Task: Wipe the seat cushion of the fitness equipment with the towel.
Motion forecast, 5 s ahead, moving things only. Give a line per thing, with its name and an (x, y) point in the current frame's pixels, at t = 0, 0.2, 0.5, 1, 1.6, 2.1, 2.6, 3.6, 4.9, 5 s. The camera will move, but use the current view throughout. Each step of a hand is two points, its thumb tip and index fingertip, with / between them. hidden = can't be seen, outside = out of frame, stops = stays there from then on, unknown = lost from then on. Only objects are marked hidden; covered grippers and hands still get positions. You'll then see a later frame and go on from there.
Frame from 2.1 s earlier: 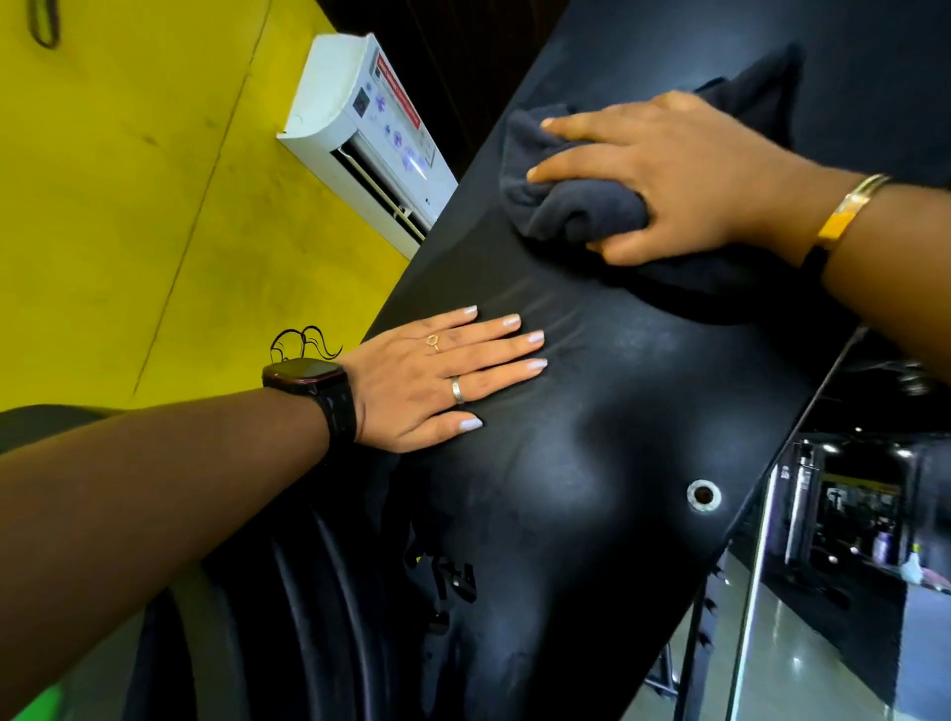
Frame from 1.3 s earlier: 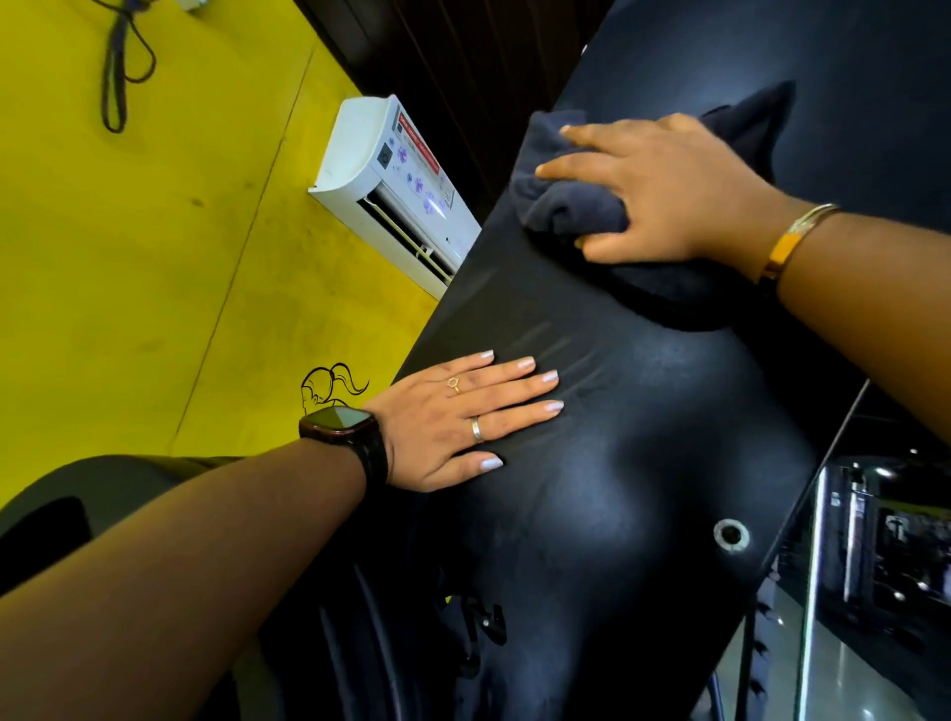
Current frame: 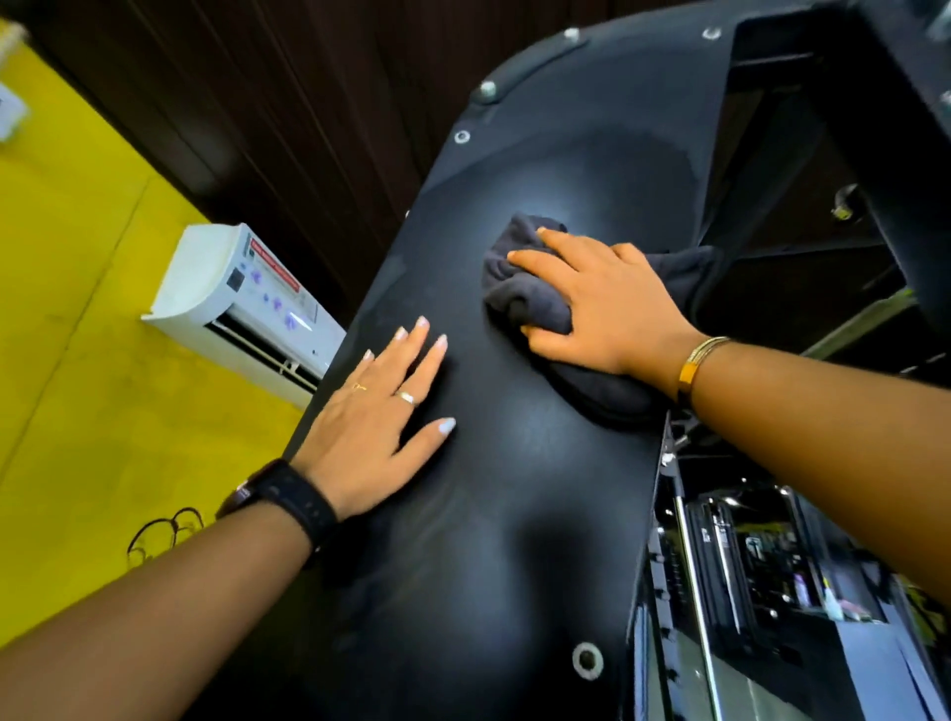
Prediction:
dark grey towel with green lining: (580, 312) (563, 275) (465, 275) (449, 271) (542, 241) (548, 265) (574, 210) (538, 236) (629, 190) (619, 190)
left hand: (454, 424)/(445, 341) (451, 432)/(437, 358) (447, 433)/(435, 356) (446, 436)/(428, 354) (447, 435)/(439, 355) (441, 287)/(429, 237) (469, 307)/(459, 254) (466, 314)/(453, 259) (461, 313)/(451, 257) (459, 311)/(449, 254)
right hand: (528, 332)/(515, 257) (501, 284)/(509, 218) (421, 300)/(400, 239) (395, 296)/(402, 229) (498, 246)/(511, 197) (516, 303)/(515, 225) (519, 226)/(553, 169) (488, 260)/(490, 188) (569, 214)/(593, 149) (557, 210)/(588, 147)

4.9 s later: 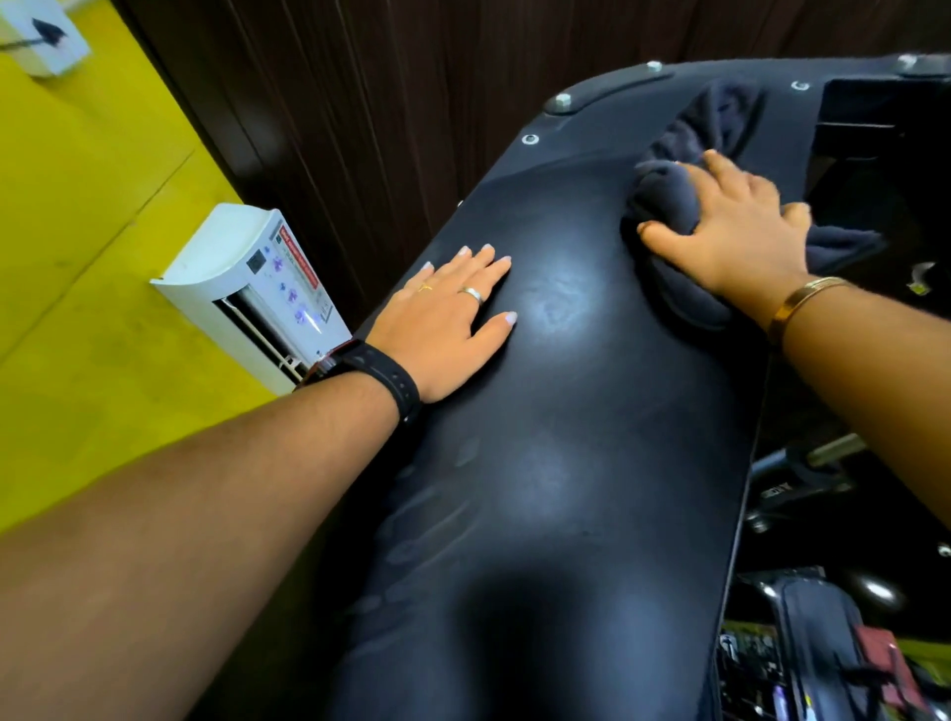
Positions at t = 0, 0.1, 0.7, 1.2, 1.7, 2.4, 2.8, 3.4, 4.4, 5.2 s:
dark grey towel with green lining: (713, 208) (702, 207) (648, 277) (717, 210) (660, 195) (554, 219) (545, 183) (598, 177) (711, 202) (643, 250)
right hand: (643, 224)/(677, 161) (630, 217)/(672, 160) (599, 321)/(588, 233) (659, 233)/(678, 167) (600, 205)/(631, 163) (525, 237)/(511, 190) (495, 192)/(500, 144) (548, 178)/(568, 133) (639, 197)/(700, 164) (610, 266)/(595, 214)

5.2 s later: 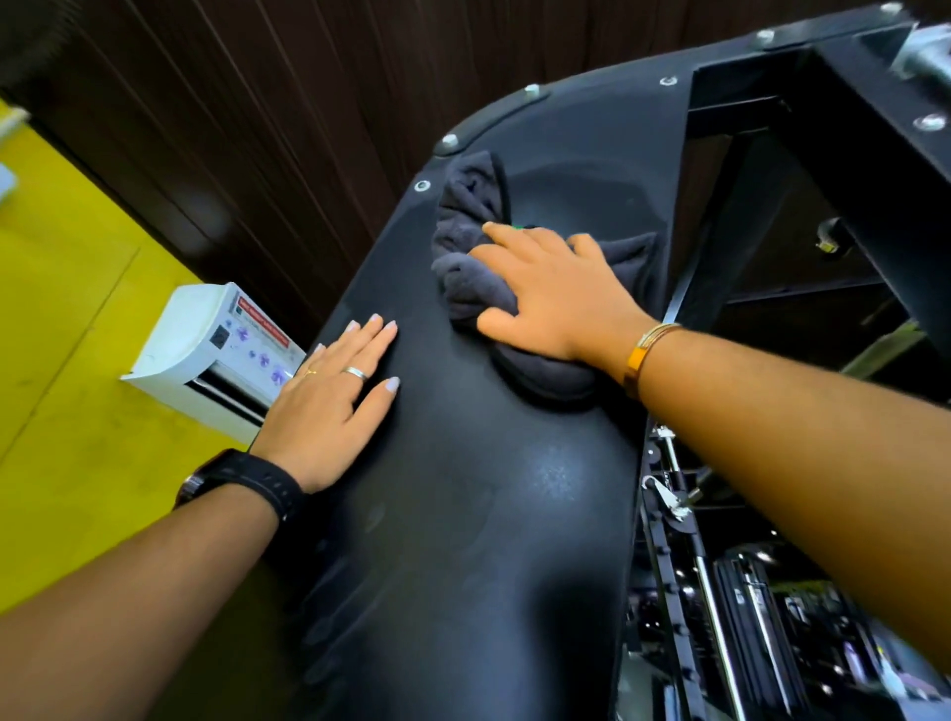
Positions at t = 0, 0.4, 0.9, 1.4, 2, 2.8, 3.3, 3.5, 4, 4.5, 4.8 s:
dark grey towel with green lining: (520, 282) (548, 256) (540, 316) (515, 409) (443, 592) outside outside outside outside outside outside
left hand: (393, 376)/(395, 311) (396, 379)/(392, 315) (396, 411)/(394, 338) (365, 481)/(369, 402) (304, 605)/(319, 510) (297, 610)/(315, 517) (298, 616)/(316, 523) (303, 622)/(318, 528) outside outside outside
right hand: (483, 309)/(476, 254) (493, 278)/(528, 227) (477, 345)/(513, 275) (444, 445)/(491, 360) (356, 672)/(413, 529) outside outside/(462, 700) outside outside outside outside

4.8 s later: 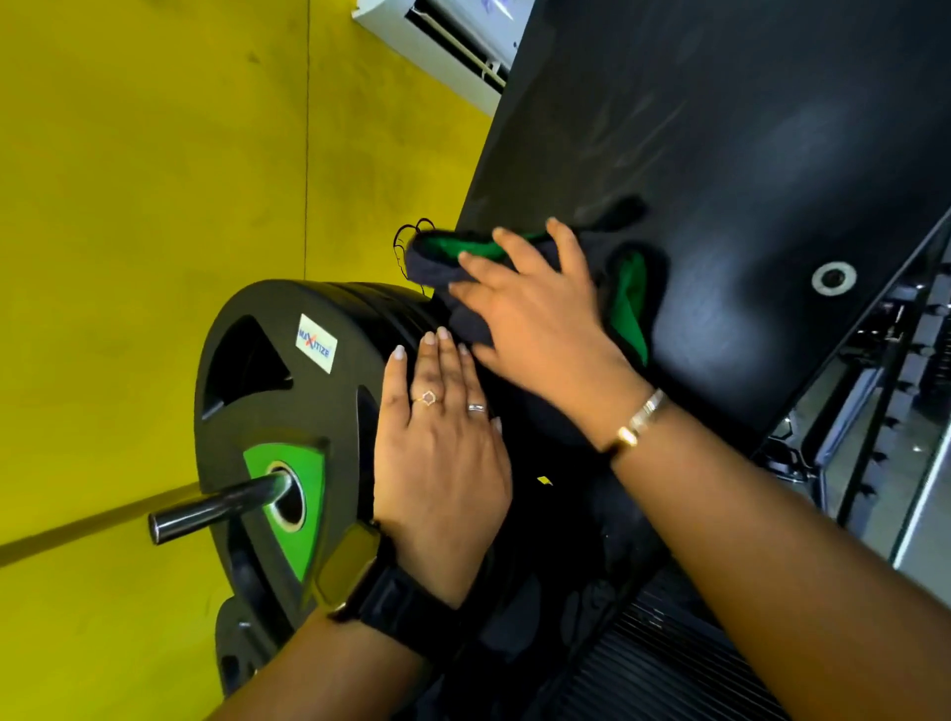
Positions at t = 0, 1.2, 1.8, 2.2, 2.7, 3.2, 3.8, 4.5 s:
dark grey towel with green lining: (542, 297) (665, 349) (612, 579) (660, 461) (629, 534) (596, 596) (626, 558) (553, 703)
left hand: (483, 411)/(439, 350) (487, 418)/(448, 350) (490, 424)/(452, 350) (490, 443)/(457, 369) (489, 446)/(457, 373) (491, 455)/(465, 379) (480, 574)/(497, 507) (444, 672)/(437, 636)
right hand: (484, 345)/(468, 286) (584, 357)/(633, 285) (545, 593)/(574, 519) (574, 466)/(635, 401) (556, 547)/(599, 470) (537, 612)/(564, 549) (559, 577)/(592, 514) outside/(519, 659)

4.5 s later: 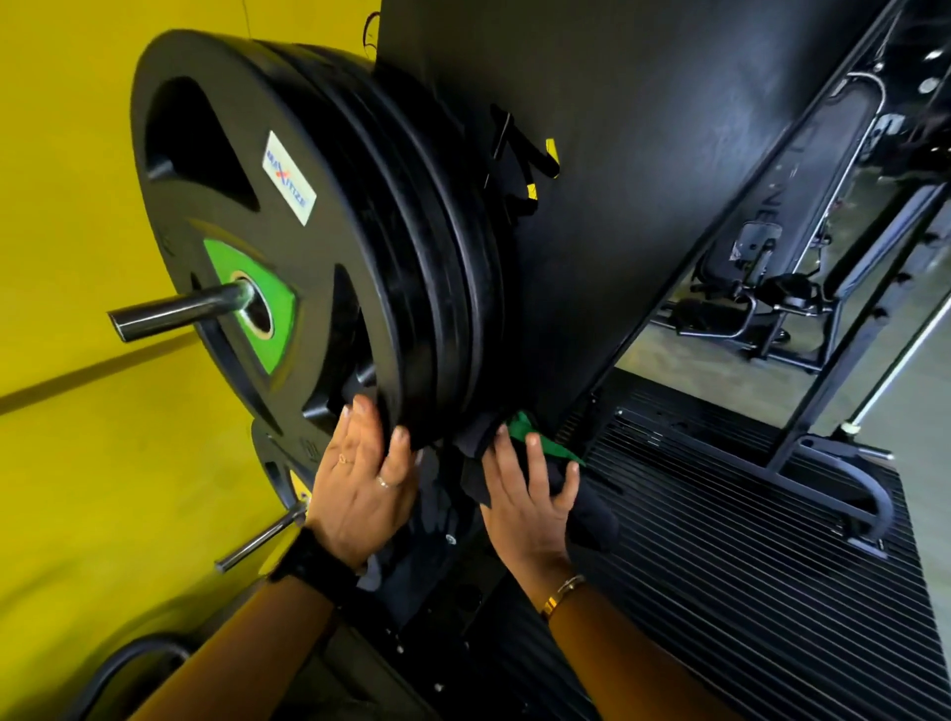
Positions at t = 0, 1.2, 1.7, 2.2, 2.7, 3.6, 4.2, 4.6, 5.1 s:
dark grey towel with green lining: (528, 476) (480, 483) (465, 509) (442, 500) (441, 484) (403, 445) (380, 458) (420, 528) (484, 500)
left hand: (417, 444)/(398, 407) (331, 544)/(310, 493) (344, 570)/(340, 522) (373, 522)/(354, 493) (374, 524)/(359, 490) (388, 525)/(372, 490) (385, 528)/(368, 495) (371, 544)/(354, 512) (383, 520)/(377, 483)
right hand: (498, 493)/(496, 443) (466, 528)/(446, 459) (459, 536)/(431, 481) (445, 547)/(423, 499) (414, 502)/(408, 462) (375, 457)/(355, 422) (364, 472)/(340, 443) (416, 556)/(408, 525) (456, 505)/(462, 484)

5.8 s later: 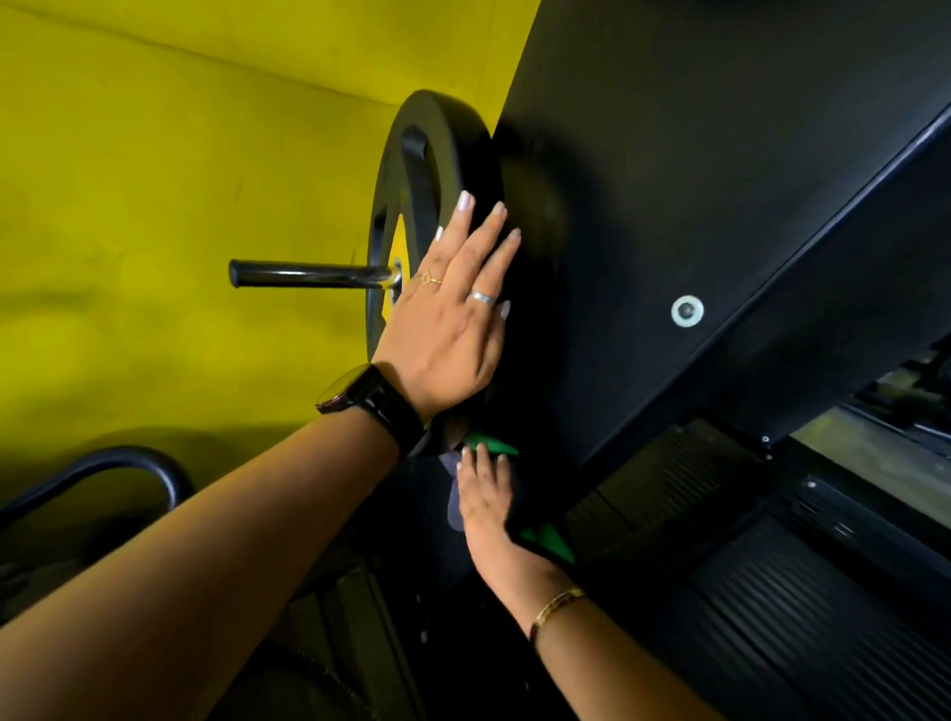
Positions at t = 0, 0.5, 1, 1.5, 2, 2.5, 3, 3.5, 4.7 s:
dark grey towel with green lining: (493, 491) (577, 470) (461, 538) (462, 525) (424, 511) (409, 567) (454, 517) (629, 417) hidden
left hand: (498, 290)/(501, 225) (510, 333)/(515, 272) (492, 422)/(455, 353) (494, 436)/(483, 370) (469, 440)/(468, 398) (443, 440)/(458, 411) (450, 446)/(456, 410) (458, 402)/(471, 330) unknown
right hand: (483, 498)/(482, 520) (534, 473)/(532, 425) (462, 573)/(468, 500) (467, 560)/(468, 514) (423, 526)/(410, 486) (409, 580)/(386, 557) (454, 541)/(456, 524) (608, 456)/(595, 406) unknown

